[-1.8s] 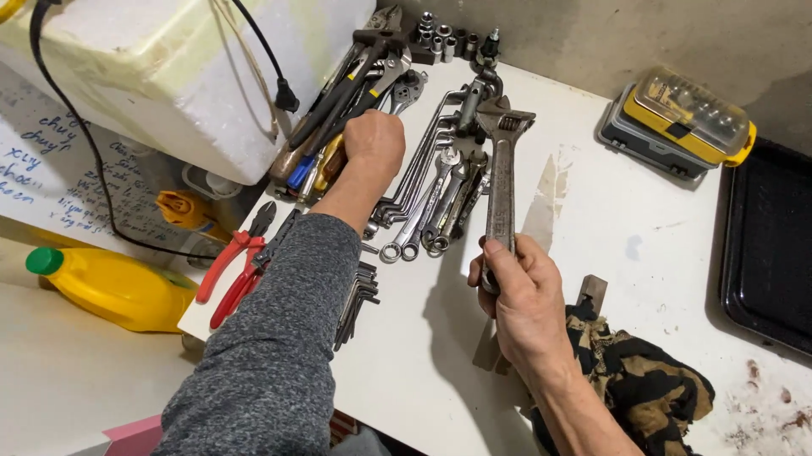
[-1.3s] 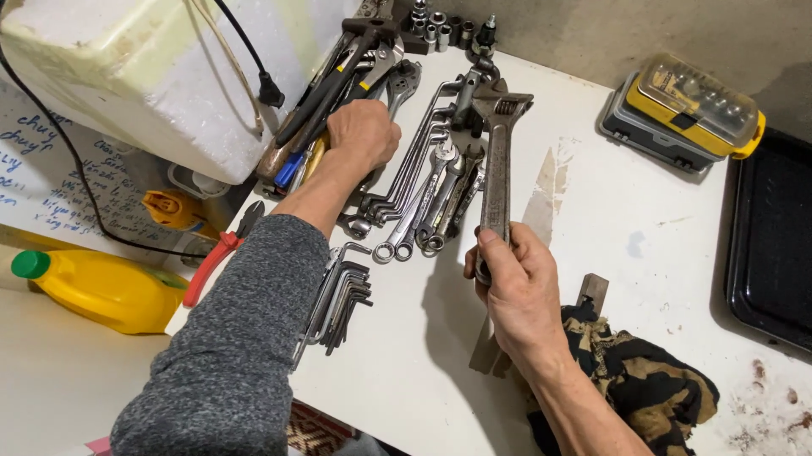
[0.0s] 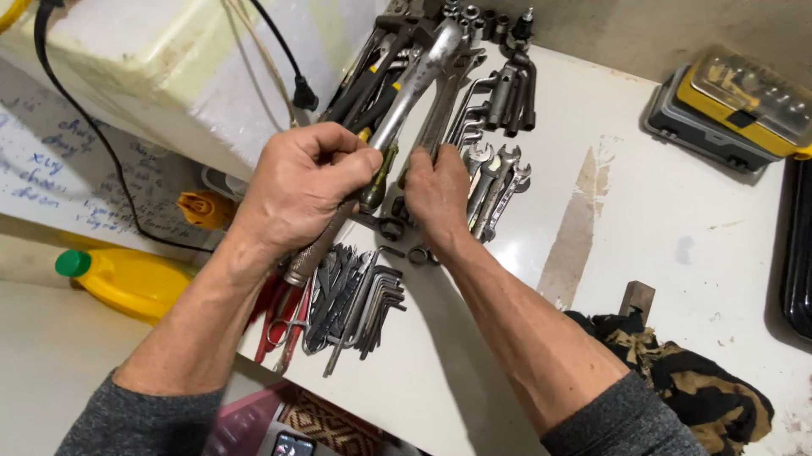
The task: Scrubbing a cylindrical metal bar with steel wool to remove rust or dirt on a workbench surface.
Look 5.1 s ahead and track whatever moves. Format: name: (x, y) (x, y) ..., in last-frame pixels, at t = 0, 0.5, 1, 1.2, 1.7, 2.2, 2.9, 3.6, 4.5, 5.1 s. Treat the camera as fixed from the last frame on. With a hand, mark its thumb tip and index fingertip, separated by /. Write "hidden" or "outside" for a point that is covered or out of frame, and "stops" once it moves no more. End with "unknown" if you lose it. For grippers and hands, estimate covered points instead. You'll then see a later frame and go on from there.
large adjustable wrench: (435, 124) (429, 127) (429, 123) (433, 146) stops
long ratchet wrench with rusty handle: (372, 155) (365, 184) (354, 198) (344, 197) (344, 201) (516, 236) (733, 433) (762, 420) (757, 437) outside
black and tan rag: (679, 380) (679, 380) (679, 380) (679, 380) (679, 380) (679, 380) (679, 380) (634, 332) (644, 388) (644, 388)
left hand: (375, 160)/(369, 164) (367, 198)/(361, 199) (350, 209)/(347, 211) (349, 204)/(346, 207) (342, 210)/(341, 211) (526, 258)/(511, 259) (666, 433)/(648, 396) (723, 441)/(692, 441) (727, 453)/outside outside
right hand: (414, 151)/(416, 167) (402, 166)/(409, 176) (403, 168)/(429, 162) (377, 206)/(418, 175) (387, 217)/(410, 178) (515, 221)/(495, 206) (698, 424)/(702, 416) (654, 399)/(694, 371) outside outside

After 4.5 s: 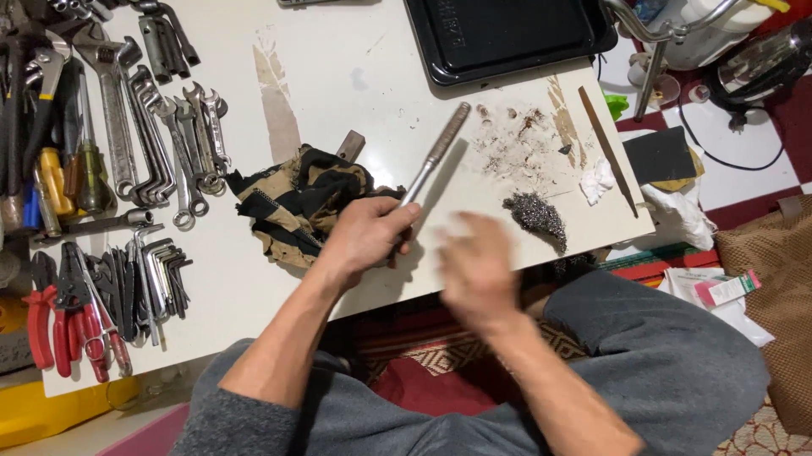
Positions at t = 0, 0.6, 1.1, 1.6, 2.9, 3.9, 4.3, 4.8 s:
long ratchet wrench with rusty handle: (416, 187) (450, 207) (455, 212) (457, 215) stops
steel wool pad: (537, 218) (497, 197) (490, 152) (491, 146) (496, 147) (494, 146) (518, 175) (500, 158)
left hand: (418, 211)/(411, 235) (444, 217)/(449, 239) (451, 222)/(451, 244) (452, 226)/(449, 245) (458, 232)/(446, 248) (457, 231)/(448, 248) (455, 230)/(453, 245) (457, 226)/(457, 245)
right hand: (443, 247)/(433, 234) (477, 205)/(492, 177) (483, 163)/(481, 157) (492, 147)/(485, 146) (487, 144)/(489, 146) (488, 145)/(492, 153) (502, 183)/(510, 159) (492, 167)/(494, 168)

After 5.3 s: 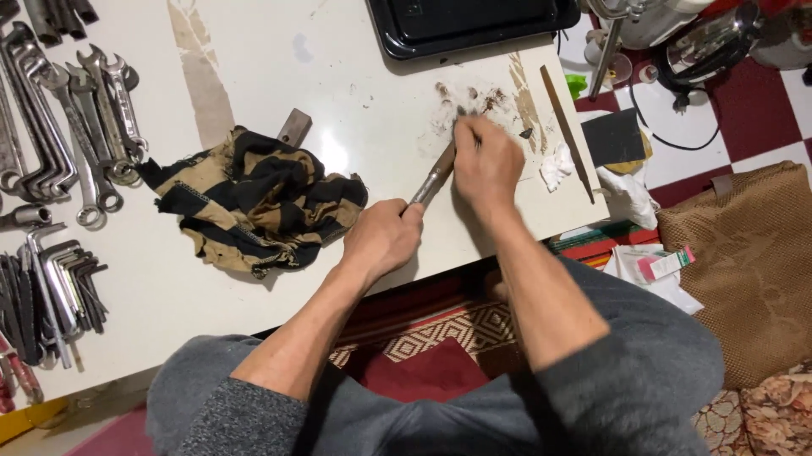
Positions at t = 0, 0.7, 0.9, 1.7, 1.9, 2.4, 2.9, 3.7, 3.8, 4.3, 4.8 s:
steel wool pad: (464, 122) (475, 117) (470, 119) (454, 149) (446, 145) (454, 162) (461, 163) (459, 146) (466, 124) (448, 158) (491, 162)
right hand: (462, 124)/(455, 126) (466, 127)/(464, 133) (458, 126)/(460, 133) (445, 156)/(445, 158) (436, 151)/(438, 146) (440, 180)/(440, 172) (456, 176)/(463, 159) (455, 149)/(459, 157) (463, 131)/(464, 126) (440, 175)/(439, 169) (504, 141)/(502, 127)

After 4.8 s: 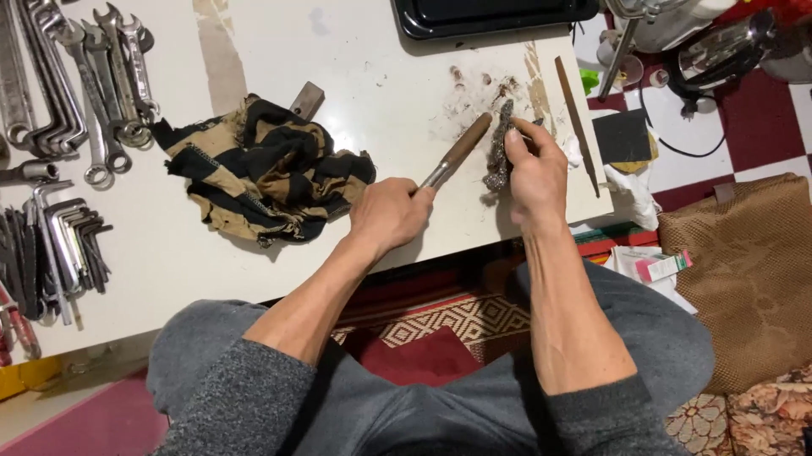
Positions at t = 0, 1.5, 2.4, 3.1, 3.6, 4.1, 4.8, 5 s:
steel wool pad: (500, 152) (475, 117) (511, 124) (488, 138) (485, 131) (455, 148) (452, 154) (448, 149)
left hand: (427, 192)/(419, 208) (430, 195)/(424, 180) (429, 195)/(430, 185) (432, 199)/(433, 188) (435, 198)/(432, 185) (435, 196)/(432, 183) (439, 194)/(438, 179) (433, 189)/(431, 173)
right hand: (514, 131)/(514, 117) (469, 121)/(473, 119) (529, 106)/(522, 86) (506, 131)/(513, 100) (474, 136)/(482, 140) (458, 140)/(459, 140) (448, 140)/(454, 138) (446, 161)/(452, 157)

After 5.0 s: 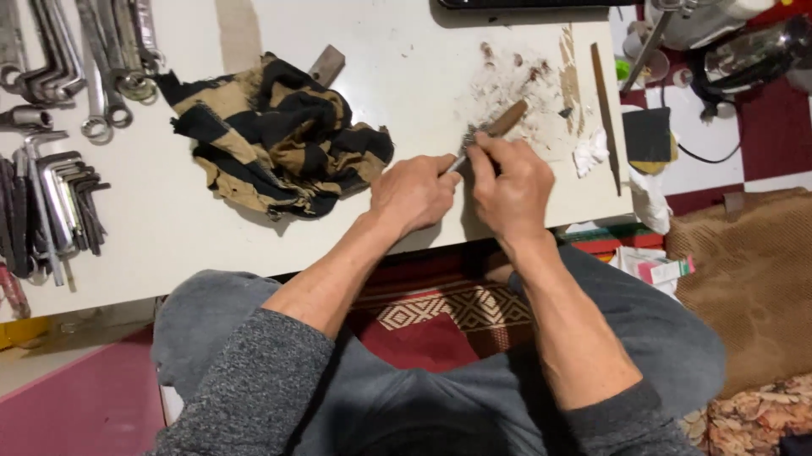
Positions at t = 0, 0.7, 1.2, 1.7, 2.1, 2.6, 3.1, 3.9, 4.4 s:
steel wool pad: (473, 138) (479, 143) (497, 127) (507, 120) (519, 110) (520, 107) (519, 103) (515, 112) (500, 129)
right hand: (470, 150)/(476, 147) (485, 133)/(484, 137) (495, 137)/(494, 130) (510, 112)/(507, 112) (519, 106)/(514, 109) (523, 101)/(520, 100) (517, 103)/(516, 97) (512, 111)/(508, 108) (492, 137)/(490, 129)

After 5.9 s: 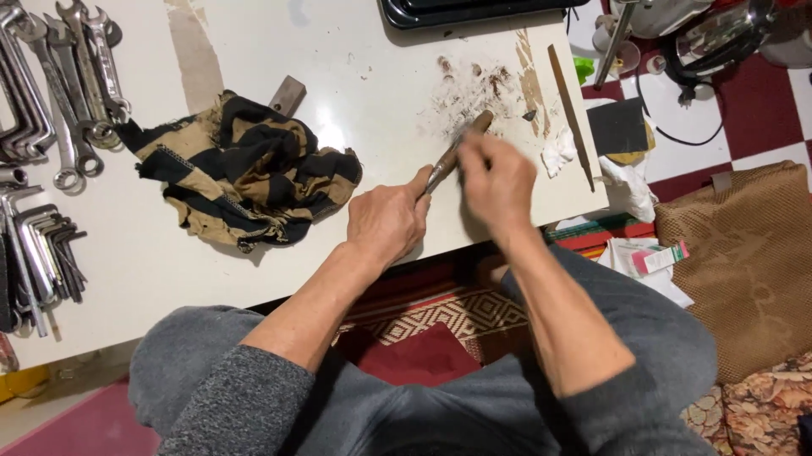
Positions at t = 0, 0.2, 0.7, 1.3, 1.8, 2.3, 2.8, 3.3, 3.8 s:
steel wool pad: (466, 138) (477, 119) (465, 132) (480, 122) (475, 130) (452, 148) (474, 130) (459, 146) (467, 128)
right hand: (460, 148)/(461, 139) (477, 117)/(477, 112) (461, 140)/(461, 139) (477, 122)/(476, 120) (467, 139)/(465, 138) (450, 156)/(449, 146) (468, 130)/(468, 127) (454, 147)/(458, 142) (467, 124)/(467, 126)

